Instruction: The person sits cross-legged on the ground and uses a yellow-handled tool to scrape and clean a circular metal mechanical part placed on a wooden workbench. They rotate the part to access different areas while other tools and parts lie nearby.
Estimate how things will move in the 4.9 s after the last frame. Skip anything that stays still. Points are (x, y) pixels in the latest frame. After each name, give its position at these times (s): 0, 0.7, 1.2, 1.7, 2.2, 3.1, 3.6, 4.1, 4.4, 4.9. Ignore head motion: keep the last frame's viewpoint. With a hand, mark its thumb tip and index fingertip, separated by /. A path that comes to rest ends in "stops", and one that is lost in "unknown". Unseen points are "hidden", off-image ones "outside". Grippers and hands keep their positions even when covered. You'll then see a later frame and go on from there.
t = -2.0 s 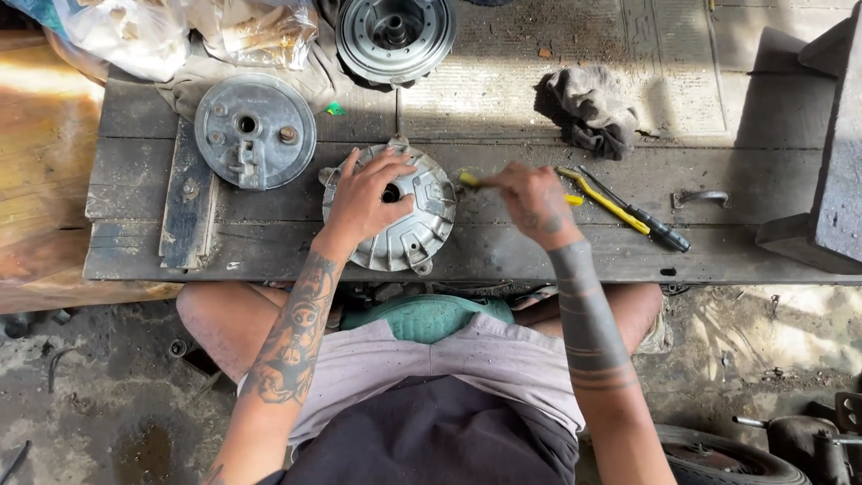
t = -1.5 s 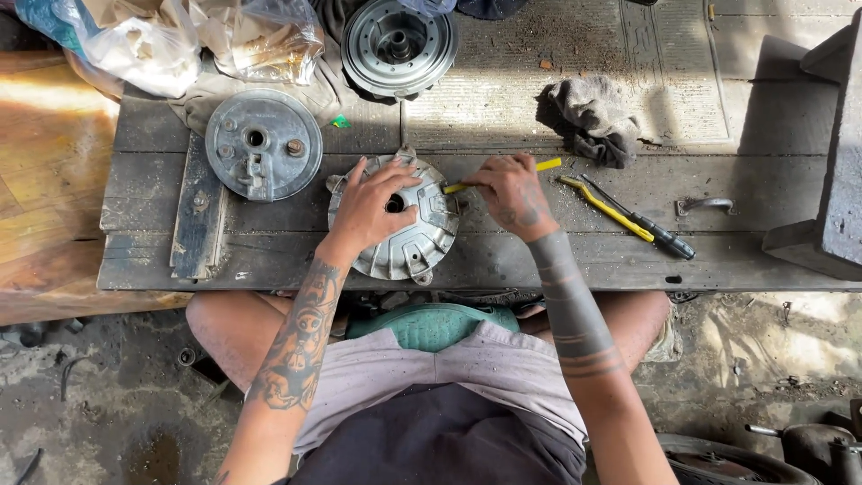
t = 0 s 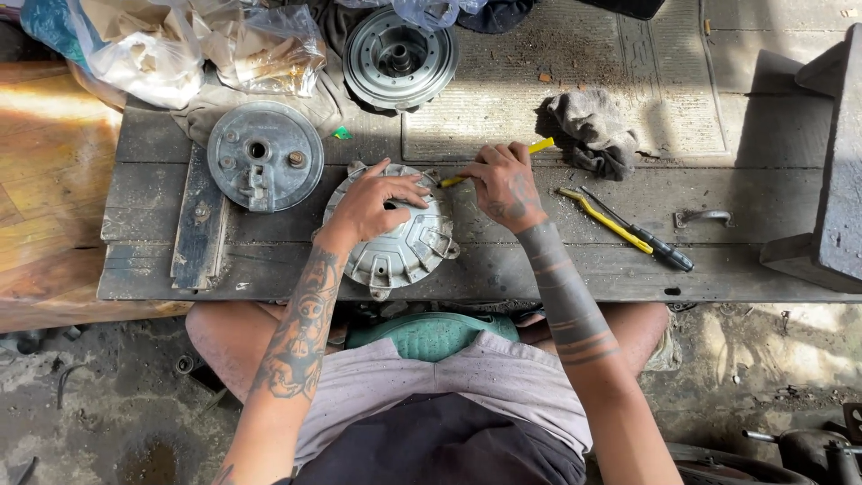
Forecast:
yellow-handled wire brush: (496, 163) (495, 197) (497, 209) (466, 236) (461, 245) (458, 253) (458, 238) (463, 242) stops
left hand: (404, 214)/(426, 208) (405, 215)/(424, 180) (417, 218)/(391, 180) (404, 196)/(408, 184) stops
right hand: (472, 182)/(464, 182) (476, 200)/(464, 192) (484, 214)/(471, 197) (465, 230)/(456, 214) (454, 239)/(450, 223) (450, 239)/(444, 222) (450, 232)/(443, 214) (454, 239)/(444, 222) (455, 244)/(446, 227) (453, 247)/(448, 234)

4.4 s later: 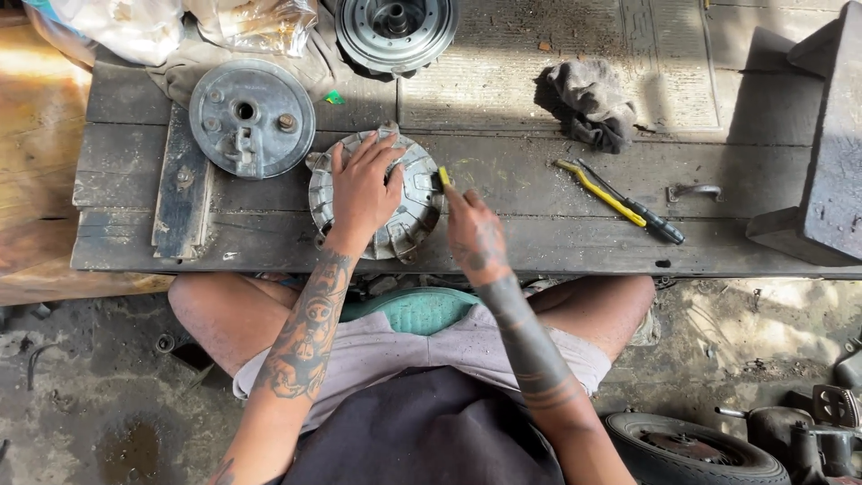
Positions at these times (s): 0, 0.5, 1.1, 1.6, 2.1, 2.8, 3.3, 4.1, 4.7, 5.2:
yellow-handled wire brush: (459, 213) (460, 218) (475, 223) (467, 226) (469, 213) (472, 215) (475, 219) (500, 225) (489, 180) (492, 164)
left hand: (399, 163)/(403, 152) (400, 163)/(404, 152) (400, 165)/(403, 153) (400, 165)/(403, 154) (400, 166)/(403, 153) (400, 164)/(403, 152) (400, 165)/(403, 152) (403, 169)/(412, 160) (403, 173)/(411, 167) (404, 177)/(412, 172)
right hand: (452, 215)/(443, 198) (450, 220)/(444, 207) (471, 226)/(464, 203) (461, 215)/(453, 196) (465, 206)/(459, 187) (468, 208)/(461, 189) (469, 213)/(462, 193) (487, 219)/(466, 207) (480, 183)/(460, 181) (467, 176)/(453, 169)

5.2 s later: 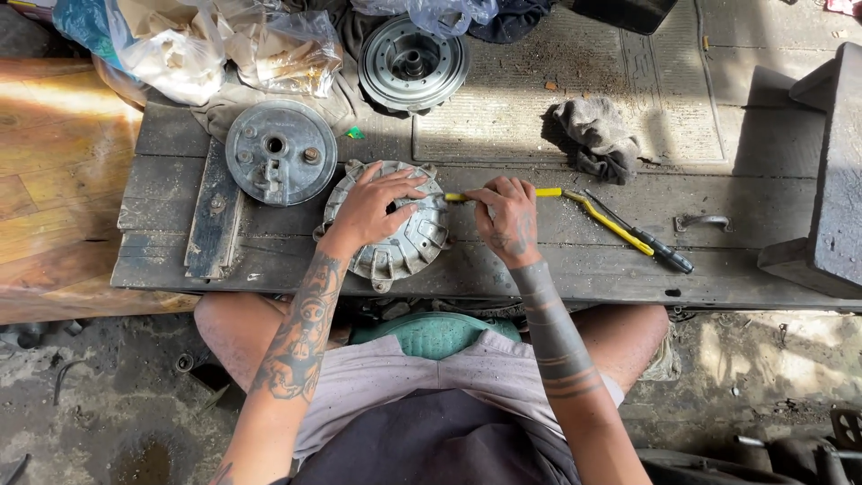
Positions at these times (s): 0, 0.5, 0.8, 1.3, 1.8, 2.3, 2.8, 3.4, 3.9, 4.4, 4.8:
yellow-handled wire brush: (501, 194) (492, 182) (492, 188) (492, 190) (491, 190) (493, 194) (494, 194) (487, 180) (488, 179) (478, 156) (513, 182)
left hand: (417, 205)/(425, 200) (404, 204)/(424, 208) (404, 202)/(426, 209) (404, 200)/(426, 207) (403, 201)/(426, 208) (402, 203)/(425, 209) (401, 203)/(423, 208) (401, 204)/(418, 208) (401, 202)/(418, 207) (401, 197)/(413, 187) (410, 204)/(385, 176)
right hand: (477, 204)/(464, 198) (471, 195)/(459, 192) (470, 200)/(463, 200) (473, 203)/(464, 198) (472, 204)/(464, 199) (473, 202)/(462, 196) (475, 197)/(464, 188) (464, 192)/(452, 189) (464, 193)/(455, 185) (456, 170)/(446, 162) (488, 183)/(479, 173)

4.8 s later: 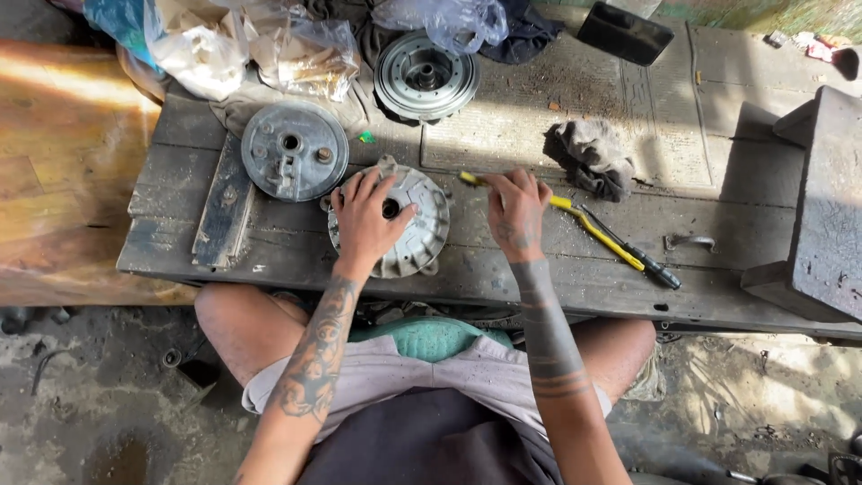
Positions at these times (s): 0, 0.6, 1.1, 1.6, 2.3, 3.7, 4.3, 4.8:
yellow-handled wire brush: (516, 191) (491, 231) (492, 233) (493, 208) (493, 238) (516, 257) (491, 236) (494, 228)
left hand: (417, 206)/(394, 179) (409, 206)/(422, 195) stops
right hand: (492, 191)/(484, 181) (473, 234)/(463, 227) (472, 242)/(461, 234) (471, 219)/(462, 211) (474, 242)/(464, 235) (485, 264)/(477, 254) (465, 249)/(458, 244) (468, 242)/(459, 236)

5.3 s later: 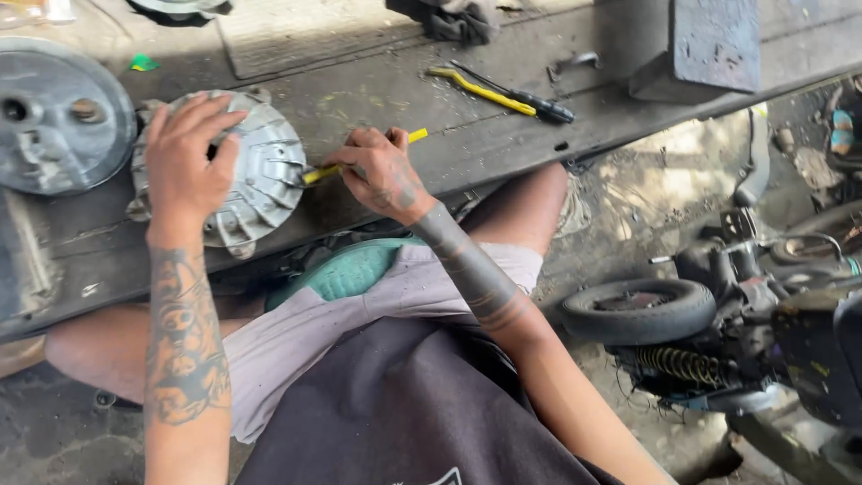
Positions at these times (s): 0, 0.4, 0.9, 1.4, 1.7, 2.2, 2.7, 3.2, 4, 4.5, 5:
yellow-handled wire brush: (364, 156) (394, 148) (360, 158) (372, 157) (377, 148) (357, 156) (354, 147) (357, 136) (366, 141) (359, 135) (349, 130)
right hand: (344, 171)/(331, 165) (365, 167)/(347, 154) (343, 168)/(322, 160) (348, 160)/(333, 154) (354, 154)/(333, 148) (340, 166)/(317, 161) (340, 157)/(316, 151) (341, 152)/(317, 147) (353, 156)/(324, 147) (345, 153)/(321, 148) (334, 145)/(323, 149)

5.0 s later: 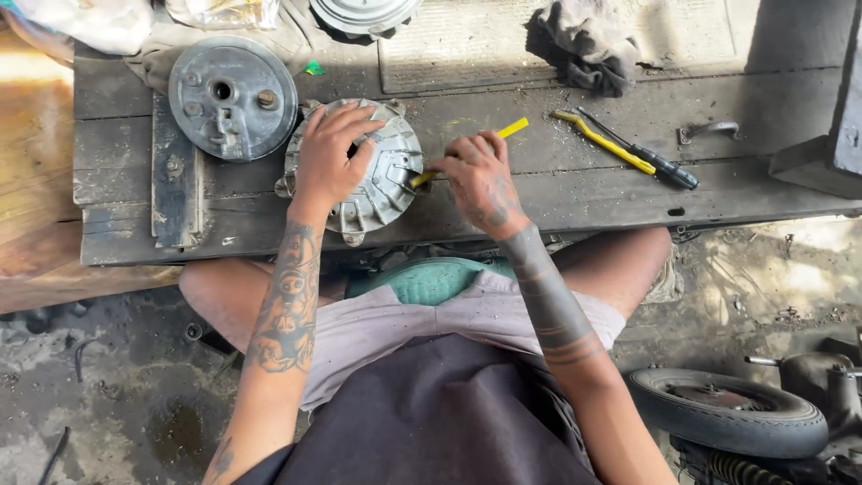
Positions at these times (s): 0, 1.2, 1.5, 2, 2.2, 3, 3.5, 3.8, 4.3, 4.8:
yellow-handled wire brush: (469, 154) (480, 163) (488, 142) (471, 112) (473, 102) (448, 105) (463, 123) (479, 161) (458, 107) (483, 150)
left hand: (370, 141)/(384, 124) (370, 142)/(384, 125) (370, 141)/(383, 125) (371, 141)/(384, 126) (369, 140)/(385, 128) (368, 142)/(382, 128) (365, 140)/(376, 125) (361, 131)/(348, 103) stops
right hand: (451, 164)/(441, 165) (457, 170)/(444, 162) (462, 152)/(451, 146) (450, 125)/(435, 113) (446, 120)/(434, 112) (426, 119)/(410, 118) (446, 144)/(430, 142) (455, 166)/(439, 165) (436, 116)/(424, 114) (461, 152)/(445, 145)

